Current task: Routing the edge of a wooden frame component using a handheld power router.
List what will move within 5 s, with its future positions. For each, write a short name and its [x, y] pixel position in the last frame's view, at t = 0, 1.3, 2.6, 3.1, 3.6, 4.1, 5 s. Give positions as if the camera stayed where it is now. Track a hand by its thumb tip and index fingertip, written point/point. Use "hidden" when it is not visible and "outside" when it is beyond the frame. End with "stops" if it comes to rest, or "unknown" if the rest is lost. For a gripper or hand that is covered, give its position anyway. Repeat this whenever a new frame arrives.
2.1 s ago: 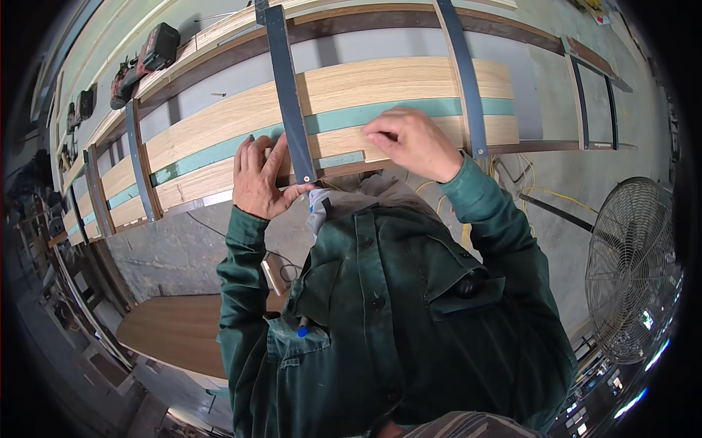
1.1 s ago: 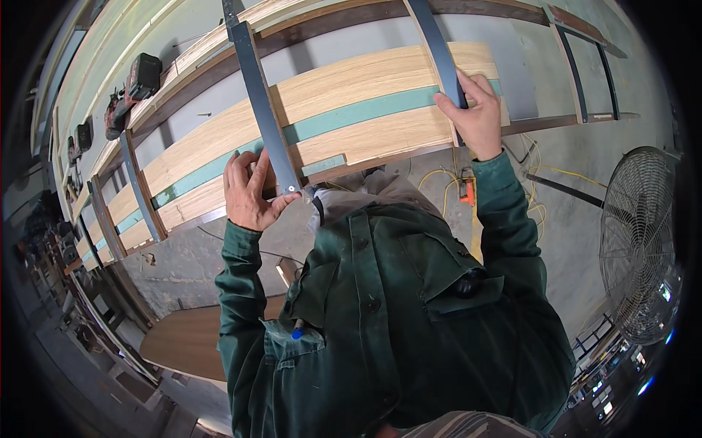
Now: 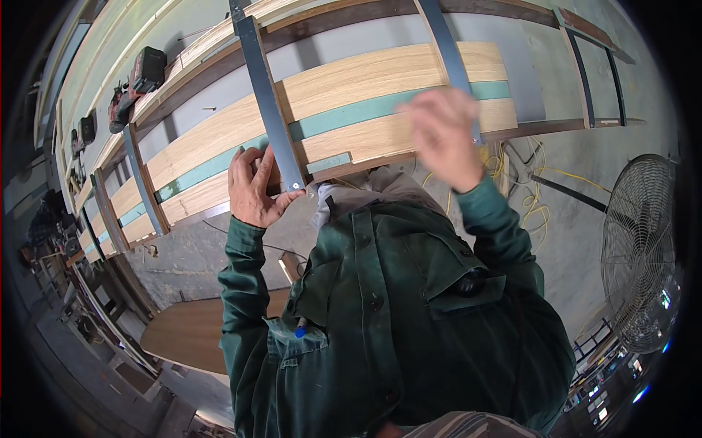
left hand: [304, 193]/[270, 145] [304, 188]/[269, 141] [319, 189]/[284, 143] [339, 182]/[305, 132] [202, 221]/[160, 194] [198, 228]/[166, 200] [217, 222]/[182, 195]
right hand: [414, 127]/[406, 110] [364, 152]/[351, 144] [355, 184]/[353, 122] [385, 164]/[373, 119] [418, 148]/[396, 100] [421, 161]/[414, 114] [149, 120]/[151, 119]

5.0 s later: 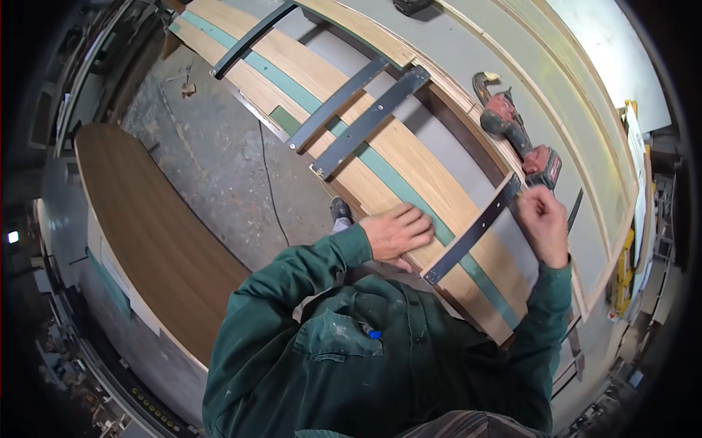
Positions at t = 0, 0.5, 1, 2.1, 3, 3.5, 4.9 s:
red cordless impact driver: [518, 136] [518, 136] [518, 136] [439, 133] [431, 143] [422, 153] [415, 158]
small metal screw: [518, 195] [352, 132] hidden [349, 134] [346, 134] stops
left hand: [407, 268]/[430, 231] [425, 249]/[438, 237] [418, 247]/[431, 236] [423, 259]/[437, 237] [424, 271]/[439, 242] [430, 258]/[439, 245] [442, 267]/[459, 256]
right hand: [518, 204]/[519, 207] [373, 144]/[373, 137] [371, 130]/[390, 124] [448, 162]/[432, 131] [434, 168]/[424, 146] [426, 172]/[412, 138] [415, 160]/[403, 130]

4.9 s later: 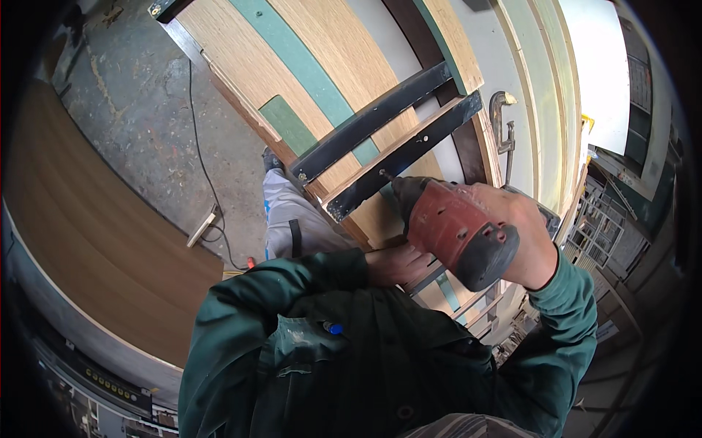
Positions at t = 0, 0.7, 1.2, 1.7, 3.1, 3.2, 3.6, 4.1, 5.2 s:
red cordless impact driver: [455, 228] [529, 165] [511, 155] [518, 185] stops
left hand: [413, 271]/[428, 260] [387, 266]/[414, 246] [382, 269]/[413, 242] [353, 284]/[380, 272] unknown
right hand: [463, 244]/[459, 201] [524, 177]/[529, 154] [506, 171]/[523, 151] [427, 210]/[448, 186] unknown

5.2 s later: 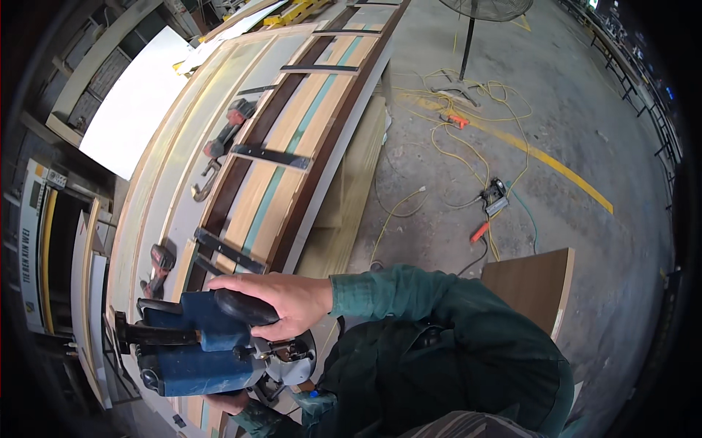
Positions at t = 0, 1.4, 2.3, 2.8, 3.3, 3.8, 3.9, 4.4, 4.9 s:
blue plunge router: [206, 345] [366, 47] [405, 20] [365, 23] [364, 26] [364, 25] [364, 25] [370, 24] [375, 25]
left hand: [202, 379]/[195, 371] [323, 115]/[314, 118] [431, 65]/[413, 84] [405, 42]/[400, 48] [400, 43]/[400, 49] [400, 44]/[400, 50] [401, 44]/[400, 50] [401, 36]/[400, 45] [404, 35]/[402, 43]
right hand: [262, 333]/[212, 281] [413, 44]/outside [392, 14]/[375, 6] [338, 35]/[330, 37] [322, 33]/[329, 46] [329, 33]/[330, 39] [329, 32]/[331, 38] [327, 30]/[330, 40] [325, 28]/[332, 33]

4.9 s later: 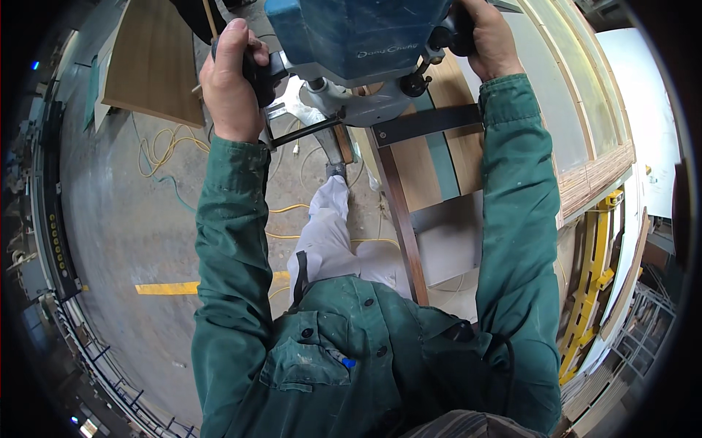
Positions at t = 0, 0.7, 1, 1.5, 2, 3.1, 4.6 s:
blue plunge router: [356, 38] [361, 35] [361, 31] [355, 19] [353, 7] outside outside
left hand: [233, 25]/[254, 41] [231, 25]/[255, 42] [233, 21]/[254, 37] [233, 10]/[255, 25] outside/[255, 10] outside outside
right hand: outside/[449, 3] outside outside outside outside outside outside

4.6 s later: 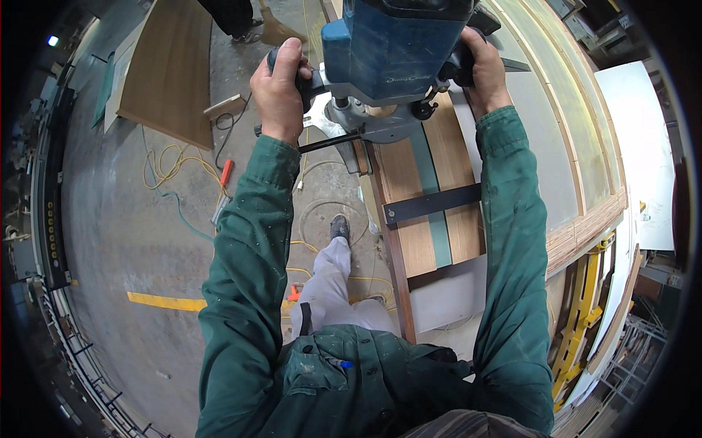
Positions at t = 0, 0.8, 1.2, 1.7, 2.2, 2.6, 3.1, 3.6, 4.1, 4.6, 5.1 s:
blue plunge router: [391, 60] [397, 58] [401, 64] [411, 81] [416, 86] [409, 86] [405, 89] [400, 87] [393, 71] [389, 51] [390, 44]
left hand: [290, 42]/[303, 60] [297, 43]/[308, 62] [302, 57]/[312, 75] [309, 74]/[318, 94] [312, 80]/[321, 100] [302, 76]/[314, 97] [300, 73]/[311, 92] [293, 68]/[306, 86] [289, 63]/[302, 79] unknown
right hand: [463, 26]/[452, 40] [470, 32]/[456, 45] [474, 44]/[460, 57] [484, 59]/[470, 76] [490, 66]/[474, 83] [486, 72]/[471, 82] [487, 78]/[471, 90] [485, 83]/[467, 93] [474, 63]/[458, 75] [467, 42]/[451, 56] [462, 34]/[447, 47]

